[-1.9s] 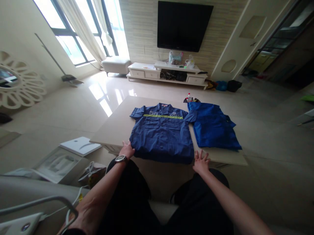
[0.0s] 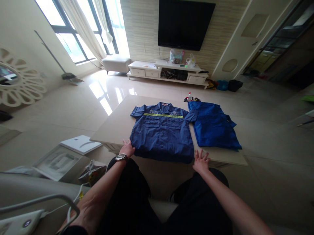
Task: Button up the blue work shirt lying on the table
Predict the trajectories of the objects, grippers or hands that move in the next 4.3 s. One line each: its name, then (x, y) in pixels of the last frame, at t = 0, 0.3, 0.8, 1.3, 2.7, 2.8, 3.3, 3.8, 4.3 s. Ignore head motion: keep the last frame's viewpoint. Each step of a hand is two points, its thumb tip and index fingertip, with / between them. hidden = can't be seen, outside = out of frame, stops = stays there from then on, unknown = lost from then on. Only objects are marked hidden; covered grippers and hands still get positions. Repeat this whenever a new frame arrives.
blue work shirt with yellow reflective stripe: (162, 131) (162, 131) (162, 131) (162, 131) (158, 123) (157, 122) (156, 121) (157, 123) (158, 120)
left hand: (134, 147)/(129, 139) (134, 148)/(129, 139) (134, 148)/(129, 139) (134, 148)/(129, 139) (141, 128)/(141, 122) (142, 127)/(141, 121) (152, 141)/(151, 139) (158, 145)/(155, 145) (161, 138)/(159, 141)
right hand: (194, 164)/(196, 150) (193, 164)/(196, 150) (194, 164)/(197, 150) (193, 165)/(196, 150) (174, 132)/(175, 127) (174, 132)/(174, 126) (175, 143)/(174, 137) (175, 159)/(173, 155) (162, 141)/(161, 140)

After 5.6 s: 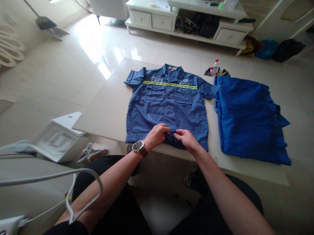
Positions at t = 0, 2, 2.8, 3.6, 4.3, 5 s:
left hand: (161, 135)/(170, 136) (174, 133)/(168, 135) unknown

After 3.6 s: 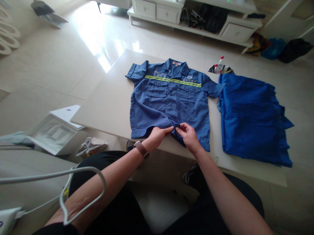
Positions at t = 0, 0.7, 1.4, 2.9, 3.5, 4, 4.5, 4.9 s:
left hand: (177, 127)/(172, 129) (177, 128)/(171, 131) (175, 129)/(169, 133) (174, 133)/(169, 138) (177, 130)/(172, 132) (178, 129)/(172, 133) (176, 127)/(168, 132) (175, 130)/(169, 134)
right hand: (174, 128)/(178, 129) (175, 129)/(177, 132) (175, 131)/(180, 131) (172, 130)/(178, 132) (175, 128)/(181, 132) (174, 127)/(180, 132) (172, 132)/(177, 133) (184, 125)/(191, 128)

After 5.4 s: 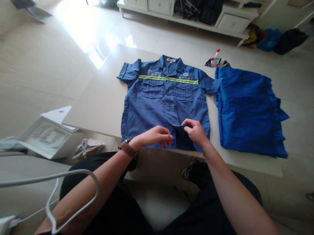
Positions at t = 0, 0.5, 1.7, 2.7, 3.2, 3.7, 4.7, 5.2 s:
blue work shirt with yellow reflective stripe: (166, 103) (167, 107) (166, 109) (166, 112) (167, 113) (167, 113) (167, 116) (165, 119)
left hand: (173, 138)/(170, 143) (164, 138)/(169, 129) (167, 129)/(168, 131) (166, 128)/(168, 129) (168, 131)/(170, 133) (169, 131)/(170, 133) (167, 139)/(170, 136) (169, 131)/(166, 129)
right hand: (185, 129)/(182, 129) (166, 137)/(170, 134) (170, 130)/(172, 129) (169, 129)/(173, 131) (171, 128)/(173, 131) (172, 128)/(175, 129) (174, 130)/(172, 127) (173, 128)/(172, 129)

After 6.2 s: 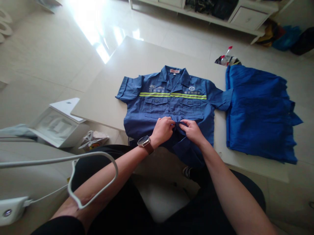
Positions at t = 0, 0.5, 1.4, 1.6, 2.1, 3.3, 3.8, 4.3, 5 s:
blue work shirt with yellow reflective stripe: (171, 118) (171, 120) (171, 120) (171, 120) (172, 121) (171, 124) (171, 126) (171, 128) (171, 129)
left hand: (173, 125)/(175, 128) (174, 126)/(176, 129) (172, 128)/(173, 133) (172, 129)/(174, 134) (174, 128)/(175, 134) (174, 128)/(170, 121) (172, 126)/(172, 128) (172, 126)/(173, 129) (173, 128)/(173, 132)
right hand: (178, 124)/(177, 127) (179, 123)/(179, 126) (177, 125)/(178, 127) (178, 124)/(179, 128) (185, 122)/(186, 127) (181, 129)/(177, 126) (176, 126)/(175, 127) (177, 126)/(176, 128) (177, 126)/(182, 131)

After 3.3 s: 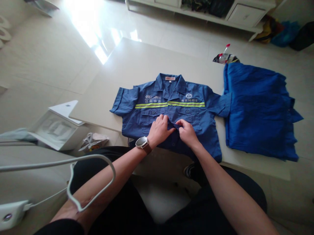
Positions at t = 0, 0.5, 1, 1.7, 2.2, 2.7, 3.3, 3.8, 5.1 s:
blue work shirt with yellow reflective stripe: (169, 124) (169, 126) (169, 128) (170, 129) (170, 127) (170, 128) (171, 129) (171, 129) (170, 133)
left hand: (172, 128)/(169, 121) (170, 126)/(170, 128) (170, 126)/(171, 129) (171, 128)/(172, 132) (171, 128)/(172, 133) (169, 131)/(170, 134) (174, 134)/(175, 126) (173, 133)/(172, 133) (168, 123)/(171, 126)
right hand: (180, 129)/(175, 126) (175, 126)/(173, 127) (175, 126)/(175, 128) (176, 125)/(180, 131) (176, 126)/(175, 128) (193, 118)/(193, 121) (183, 125)/(179, 119) (173, 125)/(172, 121) (173, 121)/(173, 123)

